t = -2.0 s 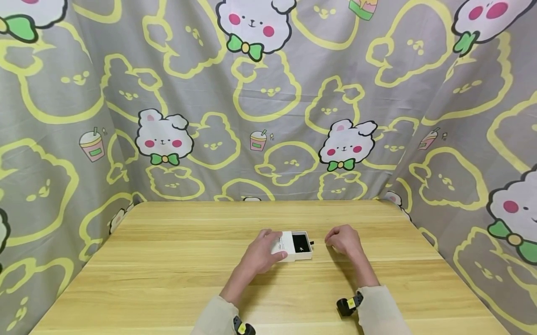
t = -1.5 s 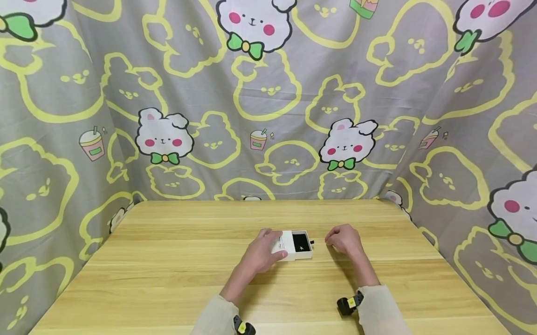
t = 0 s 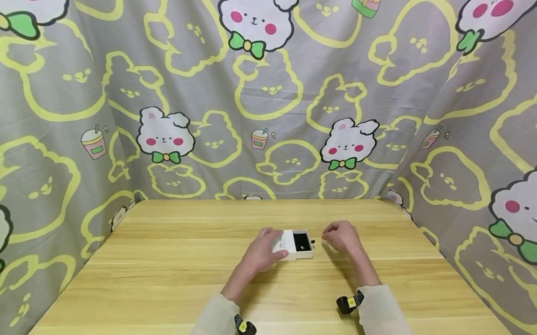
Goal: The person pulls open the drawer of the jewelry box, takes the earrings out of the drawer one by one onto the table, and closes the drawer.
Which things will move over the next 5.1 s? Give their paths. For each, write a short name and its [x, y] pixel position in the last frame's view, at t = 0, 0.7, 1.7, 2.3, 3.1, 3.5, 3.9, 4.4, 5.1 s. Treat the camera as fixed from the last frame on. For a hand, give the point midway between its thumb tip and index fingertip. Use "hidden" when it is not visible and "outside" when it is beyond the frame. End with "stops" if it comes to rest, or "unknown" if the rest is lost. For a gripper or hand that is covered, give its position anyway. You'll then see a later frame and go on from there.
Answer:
right hand: [325, 238] [318, 237] [310, 236] [305, 239] [302, 246] [304, 249] stops

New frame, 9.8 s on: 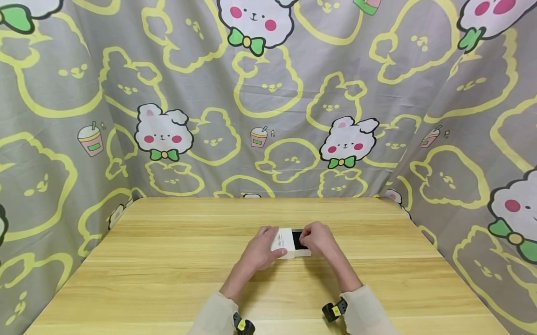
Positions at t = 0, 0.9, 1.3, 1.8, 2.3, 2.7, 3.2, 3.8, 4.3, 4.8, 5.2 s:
small silver earring: hidden [304, 239] [306, 237] [309, 235] [315, 234] [320, 234] [325, 234] [330, 235] [331, 237] [332, 239] [331, 241]
right hand: [303, 244] [306, 240] [308, 237] [312, 235] [318, 234] [323, 234] [328, 234] [335, 236] [336, 238] stops

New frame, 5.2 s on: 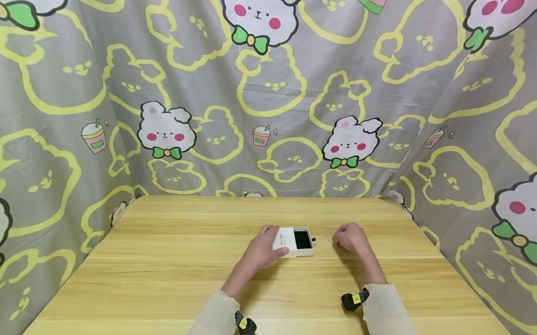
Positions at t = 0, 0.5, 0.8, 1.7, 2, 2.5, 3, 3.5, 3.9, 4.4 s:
right hand: [337, 242] [337, 242] [337, 243] [337, 241] [337, 237] [334, 232] [326, 232] [319, 233] [315, 234] [312, 235]

